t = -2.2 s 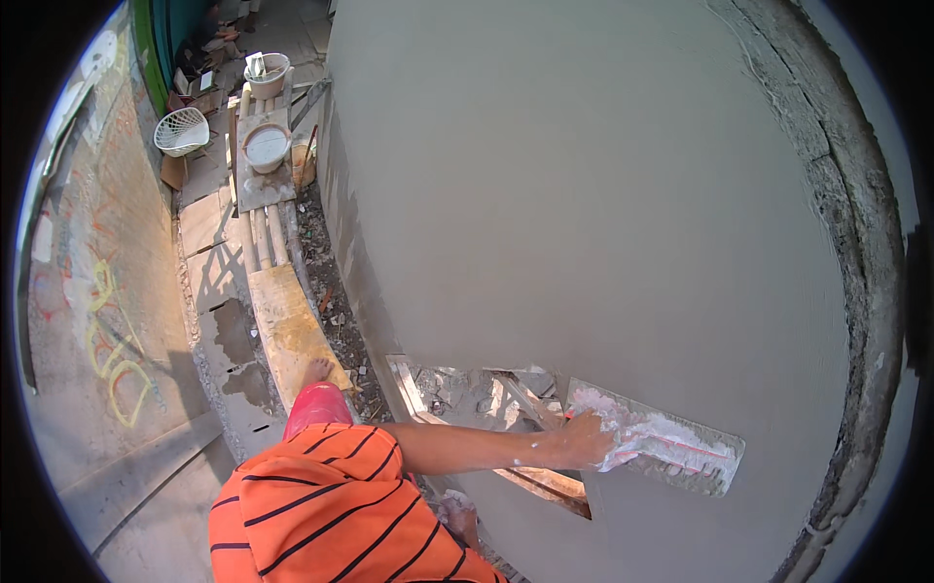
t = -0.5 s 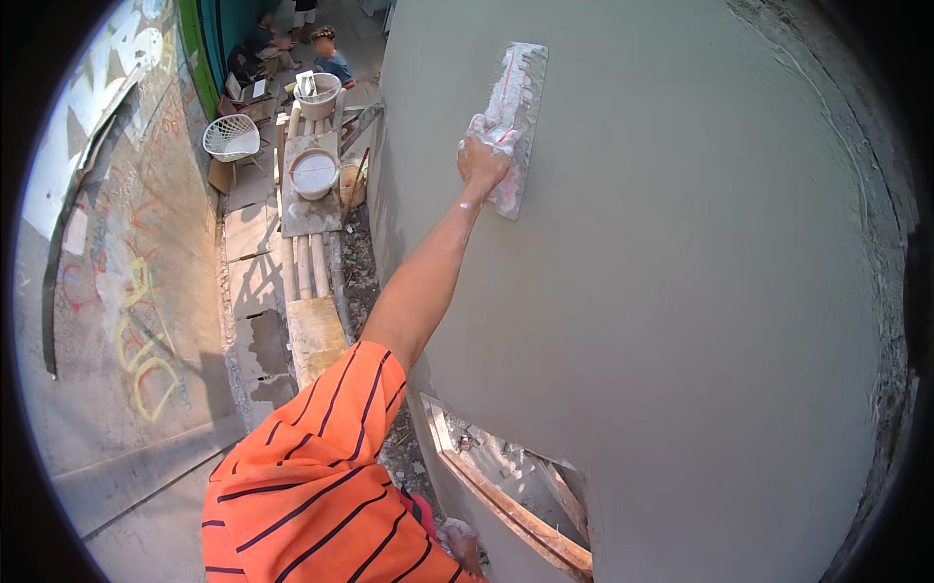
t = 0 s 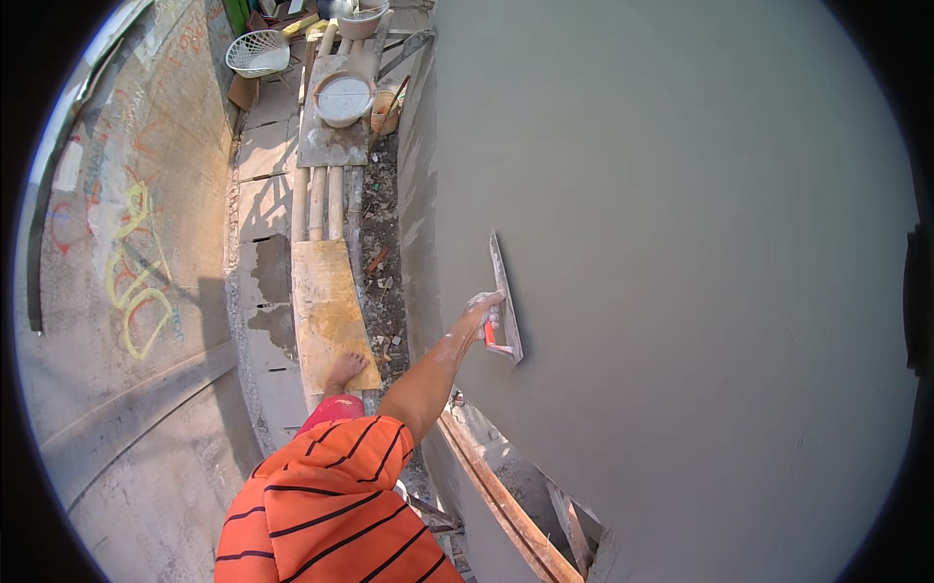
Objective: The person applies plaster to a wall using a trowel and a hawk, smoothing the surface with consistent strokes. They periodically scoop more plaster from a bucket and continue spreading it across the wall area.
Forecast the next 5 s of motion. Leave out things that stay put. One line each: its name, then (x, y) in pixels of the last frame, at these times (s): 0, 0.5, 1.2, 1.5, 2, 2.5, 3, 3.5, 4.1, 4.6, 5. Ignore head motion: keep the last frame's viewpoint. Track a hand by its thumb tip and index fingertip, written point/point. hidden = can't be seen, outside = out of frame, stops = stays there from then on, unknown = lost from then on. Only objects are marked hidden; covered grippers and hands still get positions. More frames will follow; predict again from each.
long rectangular red plastering float: (504, 302) (760, 519) (664, 553) (649, 562) (604, 116) (490, 213) (547, 100) (496, 247) outside outside (616, 430)
left hand: (503, 292)/(497, 297) (721, 532)/(751, 484) (627, 574)/(640, 543) (629, 565)/(645, 563) (596, 141)/(567, 123) (491, 211)/(481, 212) (555, 113)/(538, 107) (490, 232)/(489, 240) outside/(672, 573) outside (620, 426)/(608, 418)
right hand: (428, 527)/(425, 523) (446, 539)/(445, 533) (432, 551)/(432, 545) (444, 541)/(443, 535) (437, 533)/(435, 527) (409, 541)/(405, 541) (422, 524)/(421, 518) (421, 536)/(420, 531) (431, 533)/(429, 529) (417, 570)/(413, 567) (427, 538)/(423, 535)

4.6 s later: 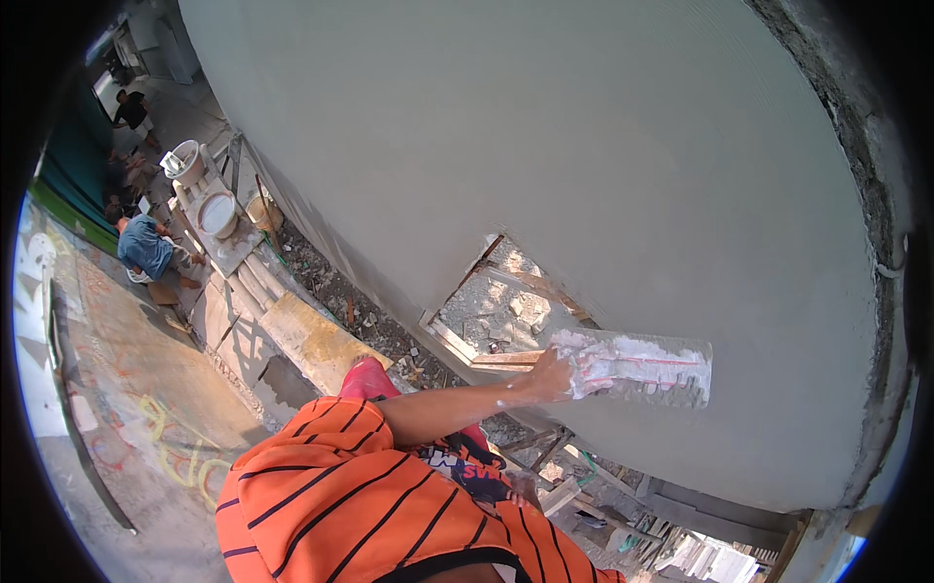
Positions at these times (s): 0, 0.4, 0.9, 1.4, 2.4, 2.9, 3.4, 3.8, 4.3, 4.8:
long rectangular red plastering float: (632, 369) (439, 167) (731, 286) (604, 197) (633, 431) (508, 373) (465, 384) (465, 406) (447, 402) (441, 400)
orange bucket full of plaster: hidden hidden hidden hidden hidden (506, 500) (506, 500) (506, 500) (486, 506) (510, 480)
left hand: (601, 377)/(606, 353) (427, 169)/(427, 177) (708, 308)/(723, 279) (547, 238)/(524, 209) (596, 414)/(612, 393) (466, 346)/(469, 335) (418, 346)/(413, 349) (412, 366)/(406, 367) (394, 364)/(388, 365) (389, 361)/(383, 362)
right hand: (510, 473)/(507, 473) (492, 434)/(489, 435) (497, 432)/(493, 434) (483, 431)/(482, 432) (515, 392)/(510, 392) (429, 445)/(427, 444) (408, 455)/(402, 454) (497, 504)/(494, 520) (475, 529)/(477, 527) (500, 497)/(504, 501)

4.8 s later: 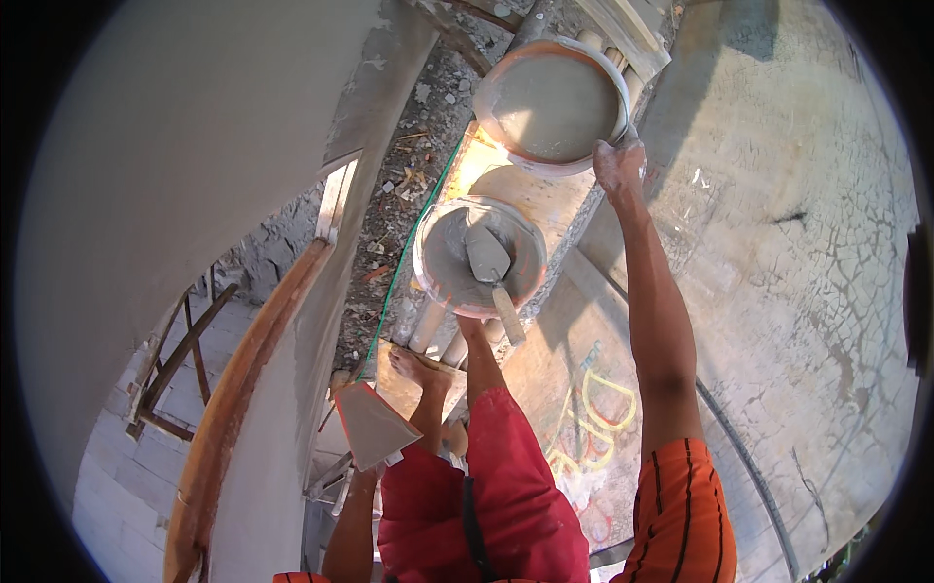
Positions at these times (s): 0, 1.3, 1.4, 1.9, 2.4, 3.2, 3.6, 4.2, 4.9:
long rectangular red plastering float: (374, 426) (476, 132) (490, 142) (511, 169) (529, 176) stops
nearly empty plaster-coated orange bucket: (480, 258) (480, 258) (480, 258) (480, 258) (483, 254) (503, 186) (565, 125) (595, 120) (636, 105)
orange bucket full of plaster: (555, 106) (607, 145) stops
pointed trowel with wooden handle: (493, 274) (493, 274) (493, 274) (493, 274) (497, 272) (519, 124) (594, 140) (636, 111) (673, 87)
left hand: (366, 430)/(373, 427) (456, 129)/(454, 135) (472, 135)/(474, 139) (491, 171)/(492, 164) (416, 276)/(426, 260) (451, 173)/(473, 118) (531, 94)/(552, 50) (617, 100)/(634, 67) (683, 100)/(718, 88)
right hand: (603, 141)/(611, 123) (661, 220)/(674, 214) (627, 238)/(641, 226) (518, 283)/(523, 269) (500, 298)/(510, 291) (555, 201)/(557, 177) (617, 197)/(621, 185) (656, 150)/(661, 142) (664, 126)/(668, 127)

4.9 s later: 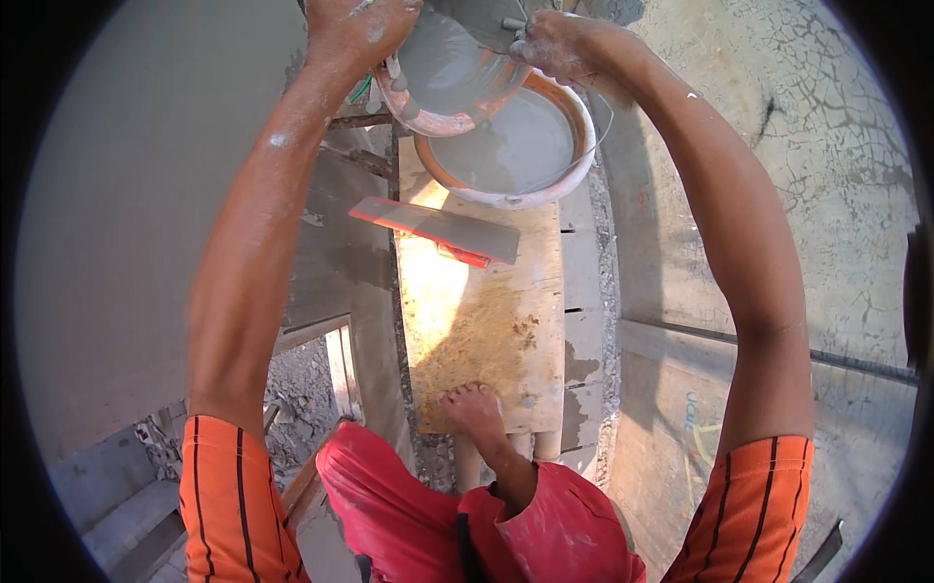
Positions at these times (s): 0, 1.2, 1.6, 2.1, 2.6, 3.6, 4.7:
nearly empty plaster-coated orange bucket: (455, 51) (506, 46) (417, 45) (426, 50) (414, 47) (417, 59) (418, 51)
pointed trowel with wooden handle: (496, 20) (531, 112) (529, 78) outside (453, 17) (409, 68) outside
left hand: outside (466, 1)/outside outside outside (314, 6)/outside (299, 25)/(311, 8) (328, 14)/outside
right hand: (525, 62)/(536, 64) (535, 111)/(543, 137) (584, 136)/(577, 142) (524, 45)/(533, 27) (477, 39)/(491, 40) (476, 111)/(481, 105) (493, 33)/(502, 29)

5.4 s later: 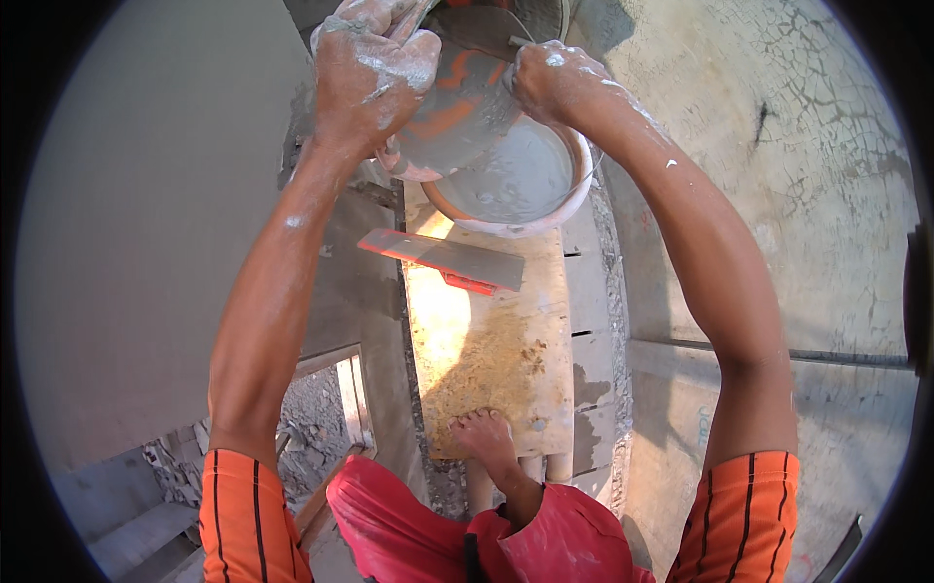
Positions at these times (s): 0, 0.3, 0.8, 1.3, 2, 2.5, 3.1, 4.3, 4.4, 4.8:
nearly empty plaster-coated orange bucket: (467, 80) (497, 74) (433, 42) (419, 65) (404, 50) (396, 74) (402, 95) (361, 170) (307, 197) (309, 354)
pointed trowel with wooden handle: (496, 35) (501, 122) (526, 141) (559, 52) (488, 133) (481, 44) (449, 19) (396, 195) (454, 189) (494, 211)
left hand: (406, 33)/outside (435, 35)/outside (374, 3)/outside (364, 30)/outside (329, 24)/outside (309, 52)/(310, 11) (331, 58)/outside (246, 110)/(245, 80) (205, 159)/(204, 142) (251, 349)/(245, 320)
right hand: (528, 82)/(544, 88) (514, 123)/(518, 154) (572, 165)/(575, 175) (593, 104)/(609, 110) (547, 166)/(547, 189) (529, 104)/(541, 97) (482, 77)/(490, 76) (464, 182)/(409, 232) (535, 202)/(467, 238) (481, 258)/(493, 248)

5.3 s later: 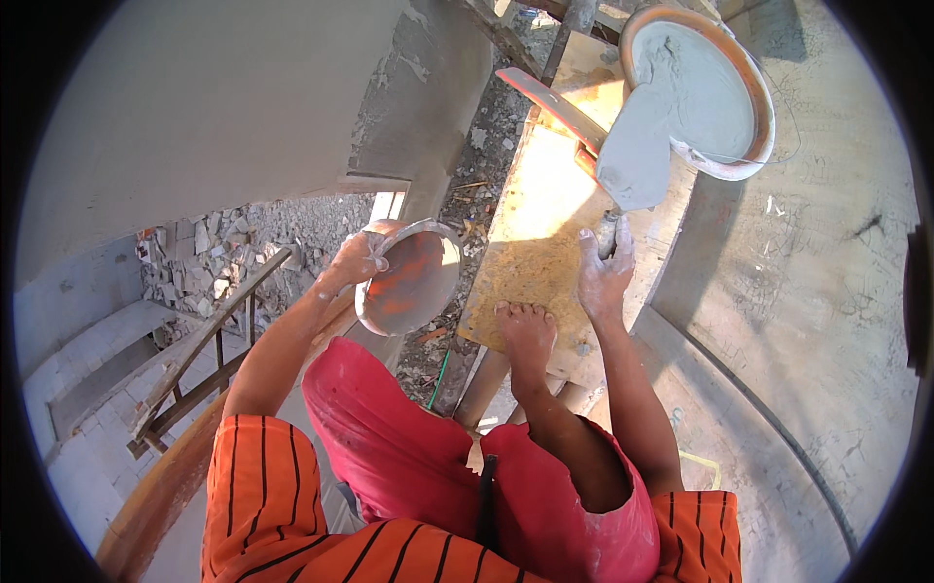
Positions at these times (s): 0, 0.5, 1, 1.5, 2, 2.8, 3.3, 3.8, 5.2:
long rectangular red plastering float: (558, 112) (558, 112) (604, 126) (616, 112) (612, 92) (686, 65) (691, 66) (683, 57) (697, 67)
nearly empty plaster-coated orange bucket: (409, 277) (449, 239) (496, 197) stops
pointed trowel with wooden handle: (628, 172) (772, 135) (784, 91) (789, 114) (721, 125) (709, 135) (709, 130) (727, 105) (708, 139)
left hand: (386, 265)/(385, 247) (549, 170)/(544, 161) (567, 146)/(559, 144) (553, 141)/(553, 128) (549, 136)/(554, 118) (583, 117)/(595, 102) (589, 113)/(594, 101) (591, 108)/(598, 93) (587, 101)/(595, 90)
right hand: (587, 235)/(620, 215) (737, 220)/(736, 204) (803, 161)/(809, 176) (806, 142)/(815, 156) (727, 112)/(716, 127) (717, 134)/(700, 149) (715, 136)/(697, 153) (729, 144)/(724, 162) (713, 134)/(695, 149)

